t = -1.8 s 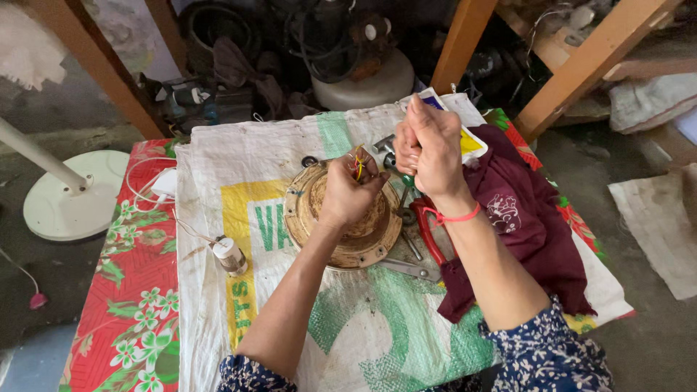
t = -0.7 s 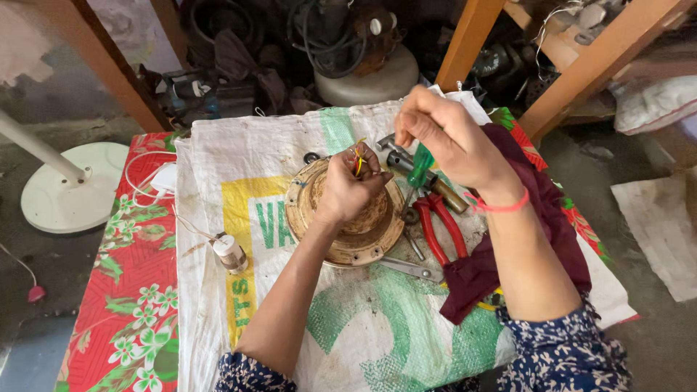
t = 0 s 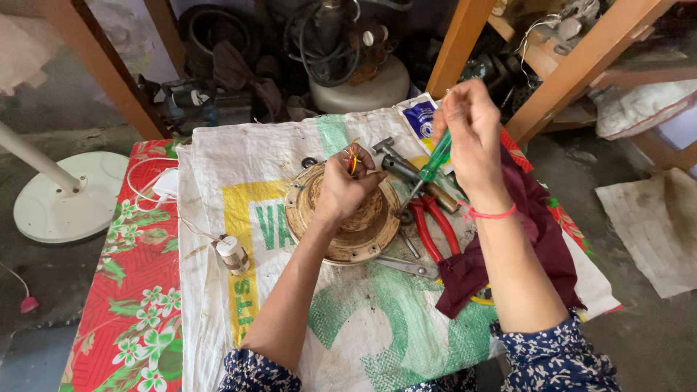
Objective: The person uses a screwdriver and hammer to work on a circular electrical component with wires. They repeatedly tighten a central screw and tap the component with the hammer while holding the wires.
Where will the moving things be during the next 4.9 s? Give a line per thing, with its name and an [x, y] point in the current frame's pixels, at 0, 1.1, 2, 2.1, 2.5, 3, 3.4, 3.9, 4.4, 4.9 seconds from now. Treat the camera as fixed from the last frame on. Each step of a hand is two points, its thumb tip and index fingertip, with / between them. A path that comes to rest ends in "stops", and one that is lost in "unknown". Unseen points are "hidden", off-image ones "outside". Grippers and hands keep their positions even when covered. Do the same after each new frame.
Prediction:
round fan motor with wires: [343, 212] [351, 201] [369, 226] [370, 227] [355, 217] [345, 215] [347, 211] [342, 214] stops
green-handled screwdriver: [428, 173] [505, 164] [505, 164] [505, 164] [505, 164] [505, 164] [492, 199] [469, 195] [467, 202] [464, 235]
wooden-handled hammer: [417, 176] [417, 176] [417, 176] [417, 176] [417, 176] [417, 176] [417, 176] [417, 176] [417, 176] [414, 155]
left hand: [383, 175]/[370, 171] [364, 128]/[370, 146] [413, 175]/[405, 184] [420, 178]/[413, 185] [383, 153]/[380, 161] [369, 147]/[366, 158] [371, 149]/[368, 156] [370, 154]/[361, 163] [371, 157]/[369, 171] [370, 165]/[362, 168]
right hand: [450, 95]/[446, 107] [406, 141]/[370, 153] [384, 170]/[364, 162] [368, 175]/[349, 168] [386, 164]/[385, 163] [394, 187]/[398, 180] [428, 149]/[433, 148] [439, 157]/[445, 154] [429, 154]/[424, 144] [414, 169]/[418, 163]

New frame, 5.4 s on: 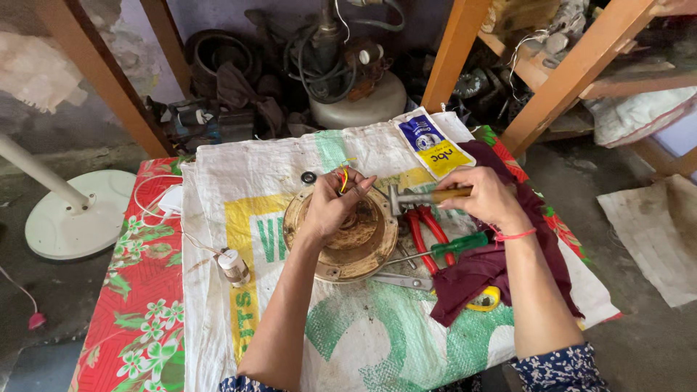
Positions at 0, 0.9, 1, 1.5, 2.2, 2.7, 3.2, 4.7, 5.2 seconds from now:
wooden-handled hammer: [441, 196] [425, 182] [424, 182] [427, 184] [432, 191] [430, 189] [425, 186] [446, 178] [437, 246]
left hand: [371, 183]/[364, 188] [370, 184]/[372, 188] [370, 184]/[370, 189] [372, 190]/[367, 188] [354, 186]/[355, 166] [361, 191]/[361, 174] [370, 211]/[368, 183] [351, 163]/[348, 194] [372, 164]/[354, 190]
right hand: [443, 209]/[438, 189] [426, 189]/[424, 179] [424, 189]/[424, 178] [420, 193]/[424, 179] [420, 203]/[425, 187] [421, 200]/[427, 182] [414, 196]/[426, 177] [439, 190]/[447, 175] [434, 234]/[425, 239]

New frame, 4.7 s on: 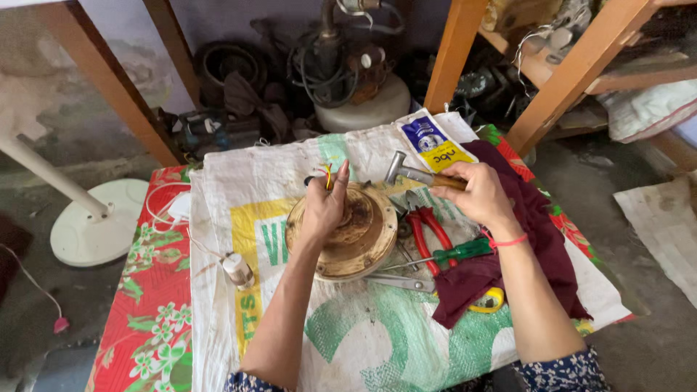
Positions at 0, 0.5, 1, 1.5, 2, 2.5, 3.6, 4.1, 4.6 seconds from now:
round fan motor with wires: [342, 229] [336, 225] [334, 221] [327, 222] [333, 230] [337, 224] [329, 222] stops
wooden-handled hammer: [440, 180] [436, 246] [429, 246] [433, 237] [430, 230] [436, 232] [428, 252] [438, 251] [463, 240]
left hand: [346, 167]/[344, 197] [365, 168]/[347, 193] [360, 167]/[338, 193] [353, 165]/[330, 193] [382, 210]/[351, 214] [359, 166]/[344, 178] [360, 162]/[333, 188] [353, 163]/[334, 186] [351, 166]/[330, 187]
right hand: [434, 191]/[441, 176] [430, 235]/[421, 240] [430, 238]/[415, 237] [436, 230]/[427, 230] [426, 220]/[423, 226] [427, 223]/[422, 225] [422, 247]/[415, 246] [425, 246]/[417, 241] [451, 230]/[446, 235]

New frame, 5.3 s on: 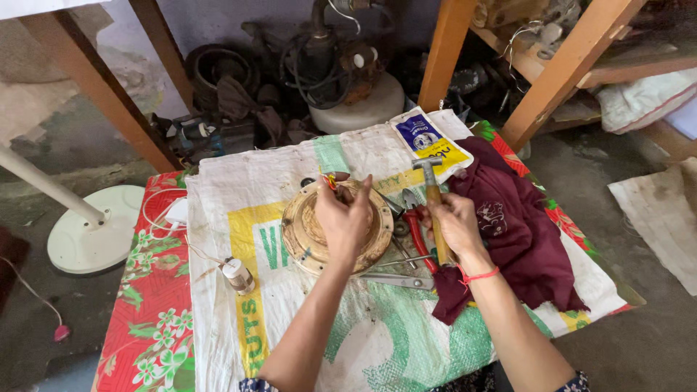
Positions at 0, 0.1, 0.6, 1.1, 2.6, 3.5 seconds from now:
round fan motor with wires: [337, 226] [339, 228] [341, 230] [348, 233] [348, 238] [328, 234]
wooden-handled hammer: [436, 211] [437, 213] [423, 216] [388, 192] stops
left hand: [368, 181]/[350, 184] [372, 179]/[349, 181] [361, 170]/[339, 184] [373, 183]/[351, 195] [383, 192]/[356, 198] [362, 185]/[334, 199]
right hand: [430, 201]/[425, 207] [430, 203]/[426, 208] [418, 208]/[432, 211] [398, 192]/[400, 199] [386, 195]/[381, 197] [382, 203]/[387, 197]

